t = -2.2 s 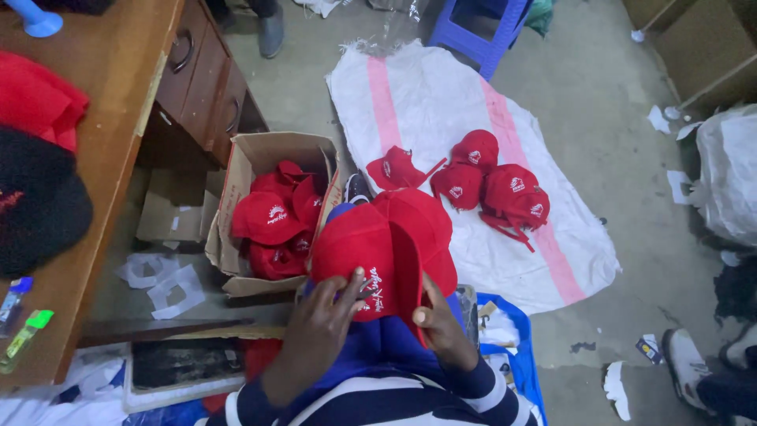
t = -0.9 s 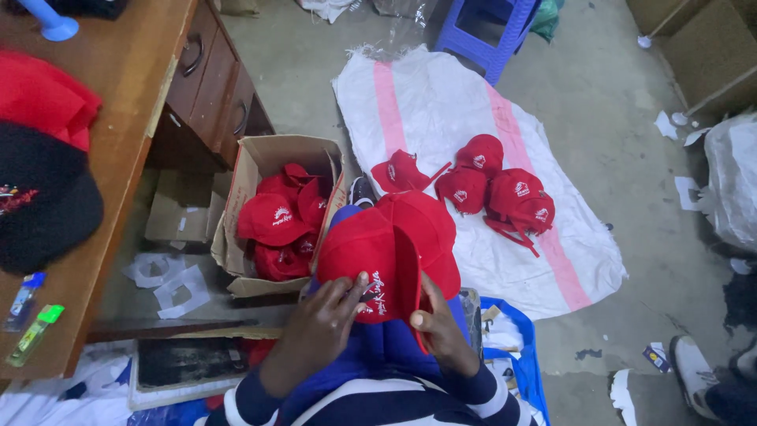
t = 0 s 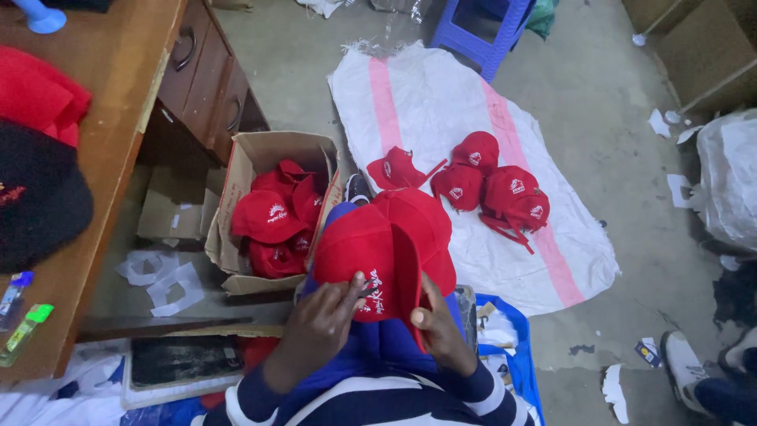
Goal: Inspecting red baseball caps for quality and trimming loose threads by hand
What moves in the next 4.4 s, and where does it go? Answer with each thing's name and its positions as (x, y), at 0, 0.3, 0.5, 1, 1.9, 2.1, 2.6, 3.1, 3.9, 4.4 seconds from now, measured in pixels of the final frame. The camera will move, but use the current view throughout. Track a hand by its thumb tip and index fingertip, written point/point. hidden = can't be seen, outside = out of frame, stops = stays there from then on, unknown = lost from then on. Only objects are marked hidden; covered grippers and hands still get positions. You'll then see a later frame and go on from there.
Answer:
red baseball cap with white embroidery: (364, 263) (364, 264) (367, 261) (348, 239) (357, 282) (349, 287) stops
small thread snips: (362, 291) (361, 291) (338, 287) (274, 279) (335, 294) (347, 297) (358, 300) stops
left hand: (359, 303)/(362, 274) (349, 300)/(362, 277) (334, 290)/(343, 265) (285, 262)/(281, 230) (339, 331)/(348, 297) (343, 311)/(336, 274) (358, 310)/(348, 274) (358, 311)/(355, 290) stops
right hand: (412, 311)/(395, 264) (412, 311)/(396, 263) (419, 303)/(398, 263) (350, 348)/(361, 269) (377, 280)/(388, 292) (362, 295)/(391, 317) (363, 302)/(389, 325) (367, 311)/(380, 316) (370, 309)/(376, 319) (372, 304)/(366, 297)

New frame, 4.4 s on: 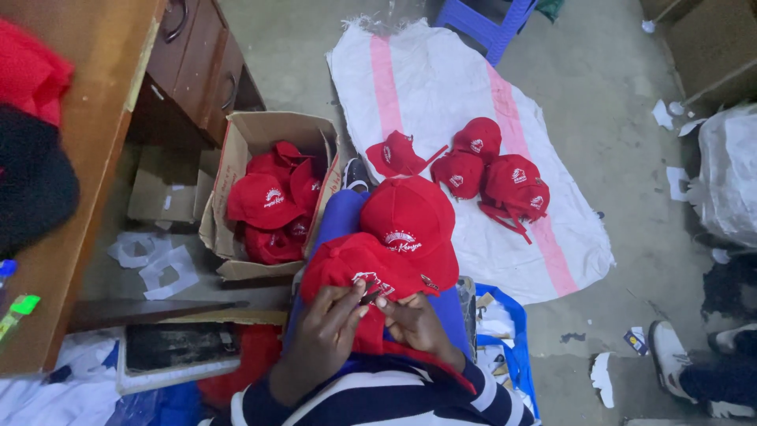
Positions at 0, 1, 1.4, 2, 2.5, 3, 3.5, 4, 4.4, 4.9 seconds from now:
red baseball cap with white embroidery: (356, 280) (361, 280) (361, 282) (364, 282) (363, 284) (363, 284) (363, 280) (355, 277) (339, 265) (309, 270)
small thread snips: (368, 297) (372, 292) (374, 292) (374, 298) (376, 296) (366, 288) hidden hidden hidden (288, 349)
left hand: (363, 308)/(362, 281) (359, 305)/(370, 283) (361, 305)/(369, 283) (370, 309)/(372, 281) (372, 310)/(375, 283) (358, 304)/(367, 280) (381, 330)/(383, 290) (364, 309)/(377, 281) (395, 356)/(414, 345) (336, 359)/(334, 355)
right hand: (376, 298)/(370, 290) (381, 300)/(372, 279) (379, 303)/(378, 308) (384, 296)/(387, 299) (382, 298)/(402, 319) (377, 304)/(381, 301) (380, 292)/(400, 316) (398, 254)/(366, 268) (373, 238)/(347, 235) (358, 286)/(341, 272)

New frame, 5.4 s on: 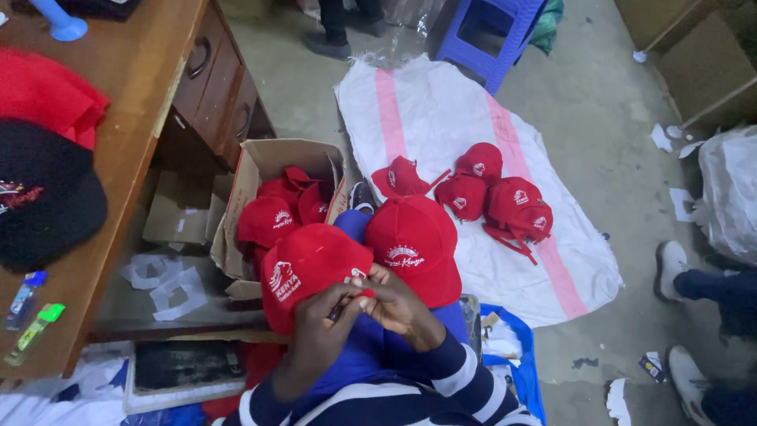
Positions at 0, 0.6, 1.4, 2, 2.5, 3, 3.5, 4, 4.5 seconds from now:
red baseball cap with white embroidery: (315, 271) (314, 267) (316, 271) (320, 268) (323, 274) (327, 263) stops
small thread snips: (335, 314) (323, 306) (321, 313) (321, 311) (326, 314) (319, 317) (321, 316) (328, 321) (334, 317)
left hand: (362, 301)/(361, 295) (349, 291)/(348, 275) (349, 299)/(348, 303) (348, 298)/(341, 316) (353, 302)/(346, 315) (352, 314)/(350, 301) (349, 310)/(347, 306) (354, 309)/(350, 319) (356, 307)/(349, 299)
right hand: (354, 283)/(345, 271) (354, 279)/(345, 271) (356, 282)/(342, 260) (359, 285)/(351, 267) (364, 294)/(356, 279) (369, 289)/(365, 277) (369, 296)/(363, 283) (366, 299)/(364, 291) (372, 296)/(369, 289)

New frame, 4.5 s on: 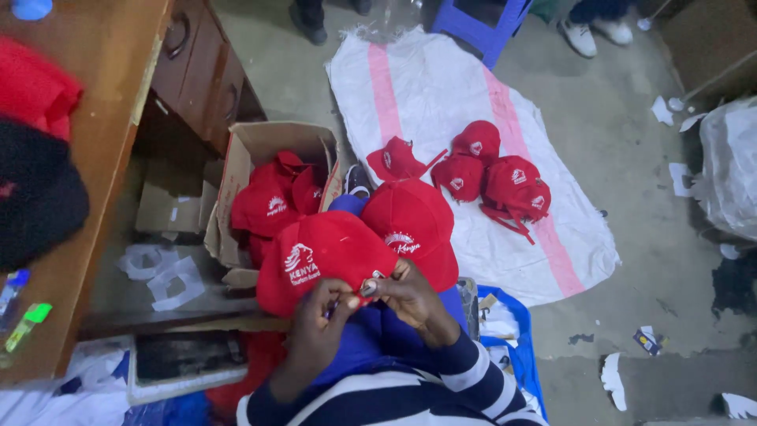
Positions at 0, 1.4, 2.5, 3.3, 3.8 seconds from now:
red baseball cap with white embroidery: (323, 260) (318, 270) (318, 283) (315, 286) (320, 280)
small thread snips: (329, 311) (336, 314) (322, 301) (301, 327) (317, 315)
left hand: (351, 301)/(344, 292) (366, 310)/(363, 307) (351, 287)/(352, 292) (337, 309)/(331, 295) (340, 307)/(335, 272)
right hand: (368, 289)/(364, 281) (355, 301)/(349, 290) (348, 315)/(351, 305) (351, 305)/(329, 288) (356, 287)/(331, 265)

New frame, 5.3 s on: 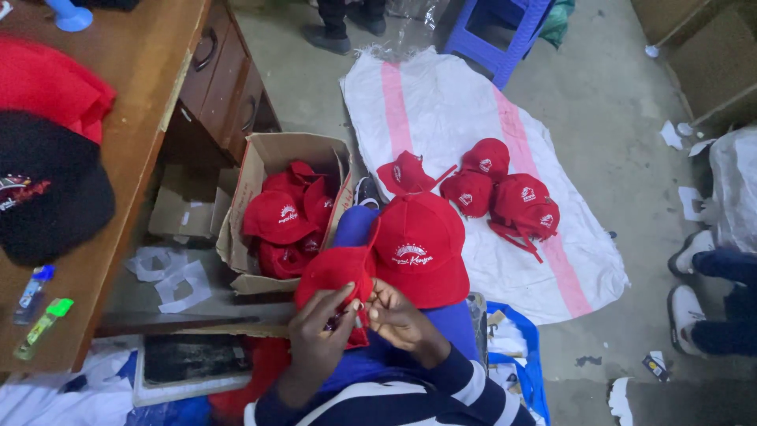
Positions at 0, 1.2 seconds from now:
right hand: (365, 310)/(354, 287) (360, 291)/(355, 275)

